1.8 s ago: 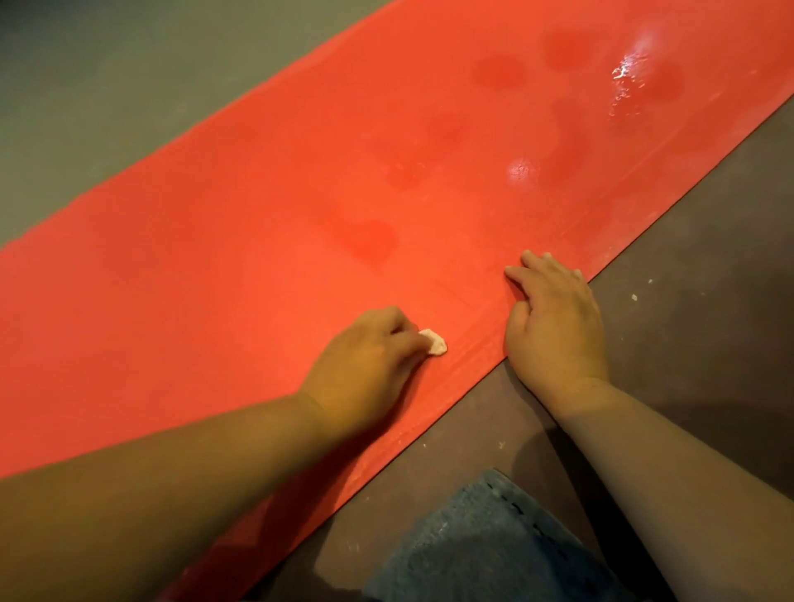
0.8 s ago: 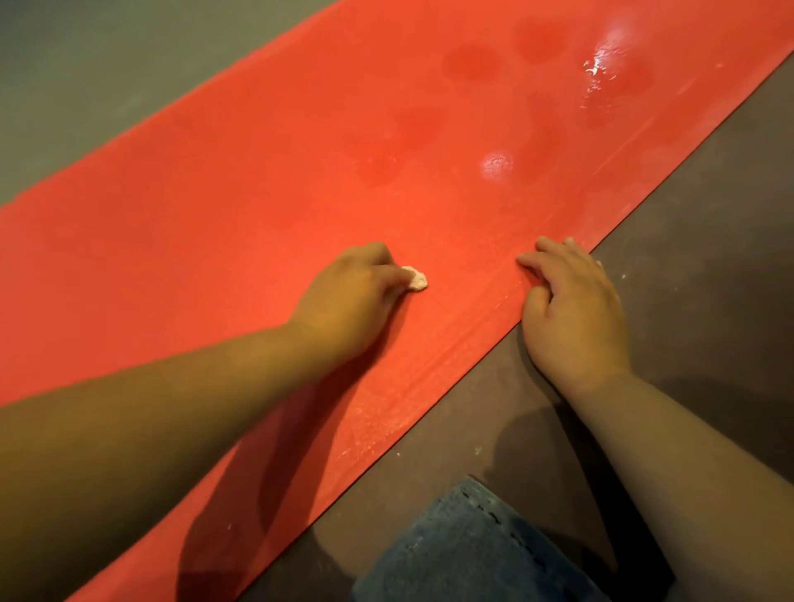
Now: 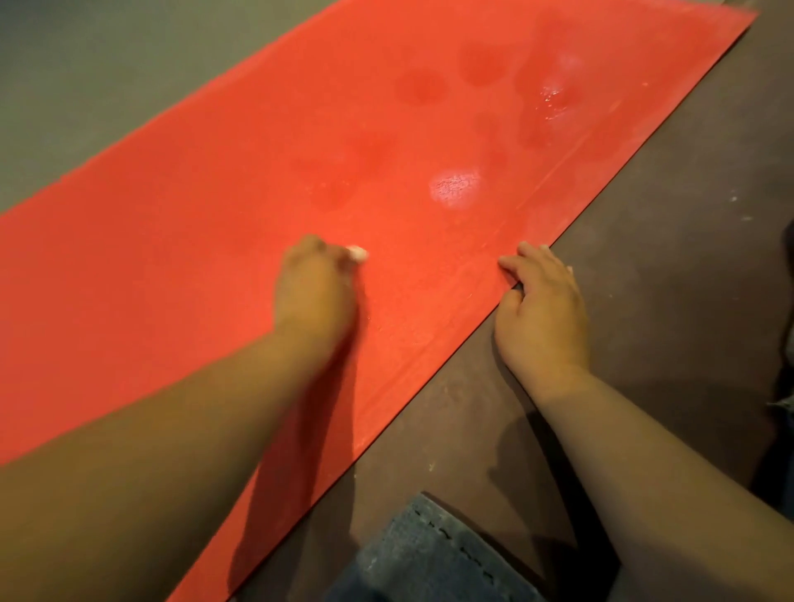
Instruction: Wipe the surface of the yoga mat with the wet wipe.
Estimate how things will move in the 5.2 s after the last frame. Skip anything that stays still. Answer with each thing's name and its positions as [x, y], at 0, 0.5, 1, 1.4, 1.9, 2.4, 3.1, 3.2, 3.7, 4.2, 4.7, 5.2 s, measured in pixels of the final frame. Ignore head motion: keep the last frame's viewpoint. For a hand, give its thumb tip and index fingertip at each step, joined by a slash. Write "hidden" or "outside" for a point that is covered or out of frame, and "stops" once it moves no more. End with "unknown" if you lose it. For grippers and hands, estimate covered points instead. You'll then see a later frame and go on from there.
crumpled white wet wipe: [356, 254] [440, 293] [464, 282] [442, 229] [471, 226] [490, 206] [511, 295] [471, 304] [483, 267] [321, 325] [240, 338] [229, 297]
left hand: [347, 255]/[351, 251] [440, 290]/[445, 286] [462, 282]/[464, 279] [435, 225]/[439, 223] [468, 223]/[464, 226] [486, 204]/[485, 203] [489, 301]/[499, 287] [462, 313]/[474, 293] [256, 363]/[260, 333] [193, 348]/[175, 315] [179, 351]/[171, 323] [167, 342]/[169, 302]
right hand: [524, 291]/[503, 255] [547, 282]/[527, 251] [549, 283]/[533, 249] [548, 282]/[532, 248] [552, 284]/[566, 242] [553, 283]/[561, 243] [534, 262]/[525, 234] [481, 285]/[472, 265] [488, 262]/[494, 276] [326, 320]/[342, 323] [257, 340]/[253, 341] [239, 294]/[245, 294]

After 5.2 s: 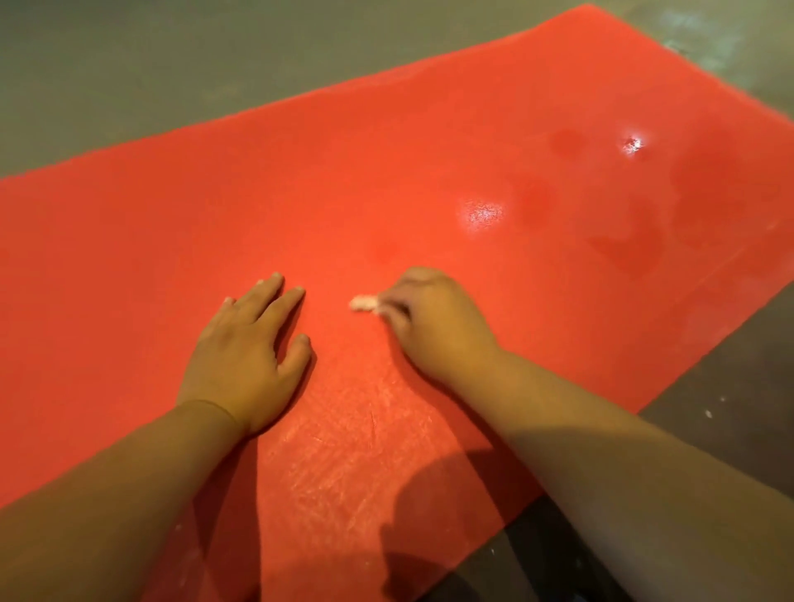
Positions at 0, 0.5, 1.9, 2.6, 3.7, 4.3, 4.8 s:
crumpled white wet wipe: [367, 304] [377, 276] [507, 189] [335, 265] [315, 254] [380, 163] [390, 143]
left hand: [306, 338]/[298, 290] [302, 319]/[286, 269] [265, 292]/[247, 257] [267, 287]/[244, 247] [262, 277]/[234, 240] [244, 239]/[222, 208] [242, 228]/[220, 197]
right hand: [382, 306]/[380, 305] [390, 279]/[387, 276] [513, 185]/[519, 196] [350, 263]/[345, 268] [332, 244]/[321, 249] [391, 164]/[387, 162] [402, 142]/[400, 143]

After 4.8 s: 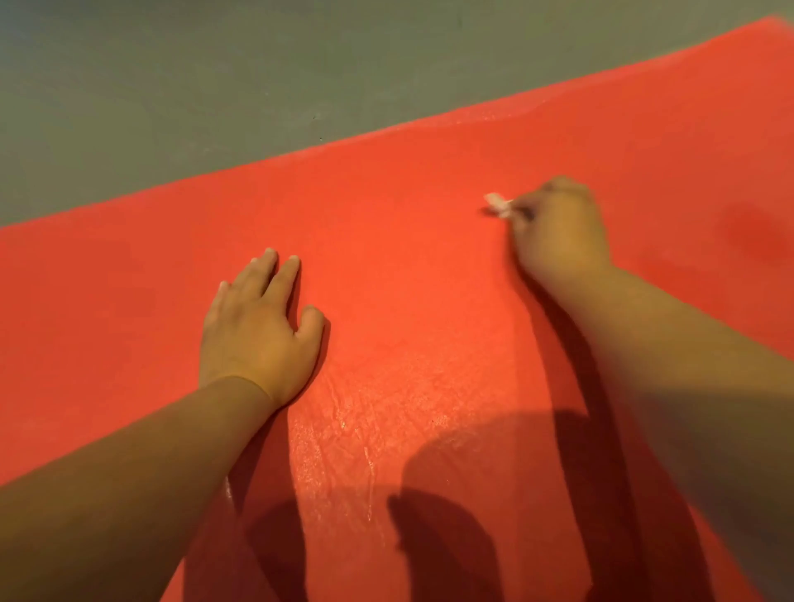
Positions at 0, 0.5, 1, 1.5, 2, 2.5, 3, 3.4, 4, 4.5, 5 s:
crumpled white wet wipe: [500, 205] [519, 184] [505, 170] [454, 168] [440, 168] [428, 158] [410, 145] [468, 112] [354, 128] [312, 142] [345, 185]
left hand: [311, 307]/[290, 257] [311, 298]/[291, 246] [311, 294]/[293, 242] [309, 287]/[293, 237] [309, 279]/[293, 230] [306, 269]/[290, 220] [299, 233]/[278, 189] [295, 216]/[274, 175] [279, 203]/[252, 174] [273, 203]/[252, 175] [273, 208]/[266, 174]
right hand: [517, 208]/[512, 204] [521, 182]/[533, 192] [513, 158]/[526, 173] [470, 172]/[471, 173] [450, 167]/[456, 171] [433, 152]/[446, 165] [412, 138]/[427, 154] [474, 107]/[486, 118] [363, 125]/[375, 133] [316, 141]/[335, 151] [352, 189]/[365, 194]

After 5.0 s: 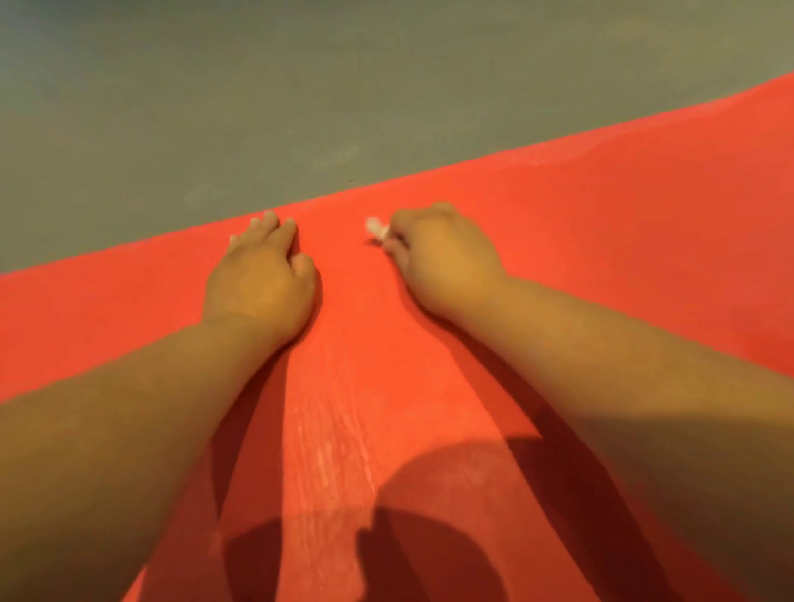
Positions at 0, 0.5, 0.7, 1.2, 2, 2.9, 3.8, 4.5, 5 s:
crumpled white wet wipe: [377, 230] [612, 525] outside outside hidden hidden outside outside outside
red yoga mat: [366, 366] [366, 366] [366, 366] [366, 366] [407, 357] outside [4, 521] [117, 551] [117, 551]
left hand: [294, 255]/[286, 216] [404, 523]/[393, 427] outside outside outside unknown
right hand: [386, 234]/[399, 239] [647, 551]/[630, 536] outside outside outside unknown

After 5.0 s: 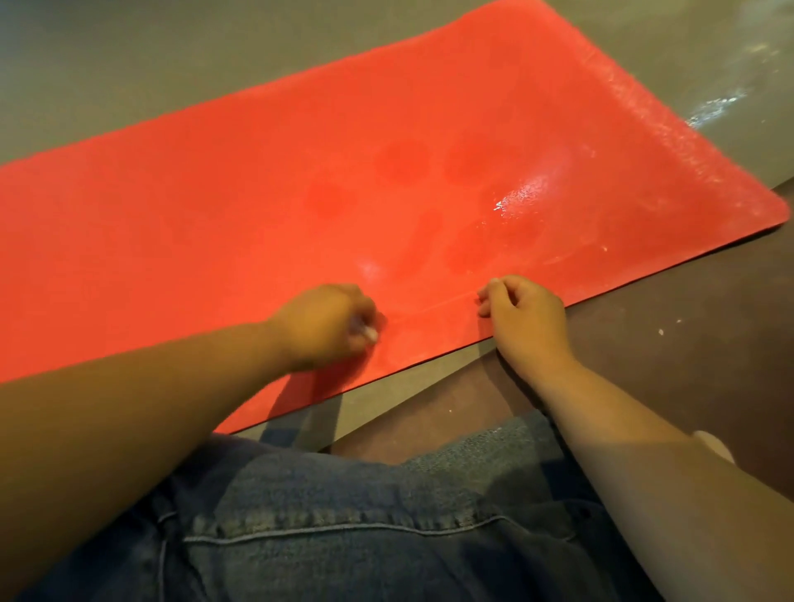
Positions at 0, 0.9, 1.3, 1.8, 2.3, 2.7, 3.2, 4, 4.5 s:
crumpled white wet wipe: [368, 331] [424, 392] [394, 319] [420, 328] [431, 341] [443, 294] [449, 308] [426, 223] [416, 241]
left hand: [368, 330]/[372, 324] [416, 388]/[424, 381] [387, 315]/[388, 318] [409, 337]/[419, 343] [420, 349]/[426, 356] [437, 299]/[441, 310] [445, 317]/[448, 325] [412, 225]/[427, 221] [402, 242]/[421, 239]
right hand: [496, 278]/[479, 305] [549, 291]/[533, 297] [544, 291]/[531, 299] [543, 290]/[528, 296] [543, 292]/[528, 295] [547, 294]/[530, 292] [550, 304]/[530, 288] [549, 304]/[532, 285] [550, 300]/[536, 281]

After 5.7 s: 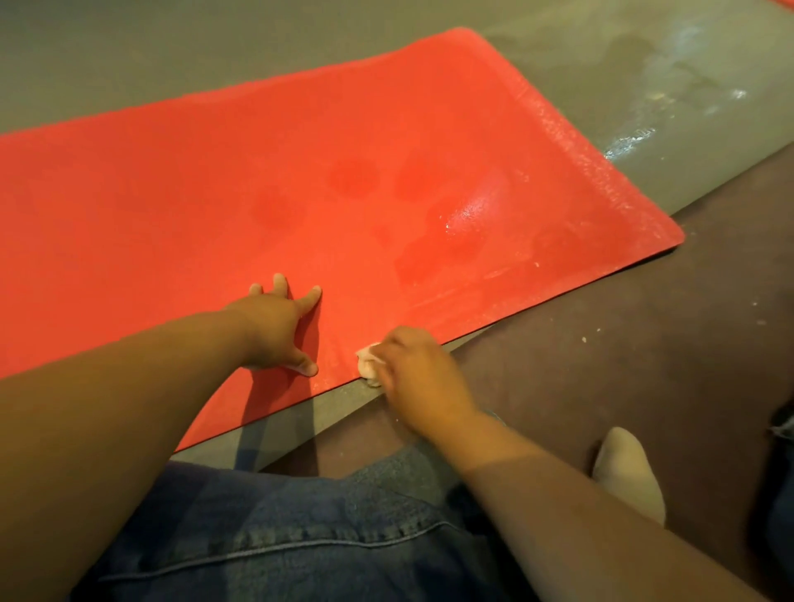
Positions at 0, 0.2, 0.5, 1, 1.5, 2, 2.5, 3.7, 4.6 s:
crumpled white wet wipe: [370, 364] [506, 307] [461, 315] [615, 303] [486, 280] [548, 271] [528, 278] [381, 322] [363, 318]
left hand: [315, 372]/[318, 280] [315, 370]/[319, 273] [315, 372]/[320, 275] [313, 371]/[319, 272] [318, 372]/[321, 269] [337, 365]/[322, 267] [341, 363]/[327, 261] [337, 363]/[326, 262] [336, 368]/[328, 263]
right hand: [375, 364]/[375, 360] [514, 296]/[509, 292] [466, 312]/[463, 295] [611, 315]/[624, 296] [493, 275]/[495, 273] [558, 279]/[559, 277] [547, 291]/[533, 278] [399, 321]/[377, 322] [375, 328]/[367, 330]

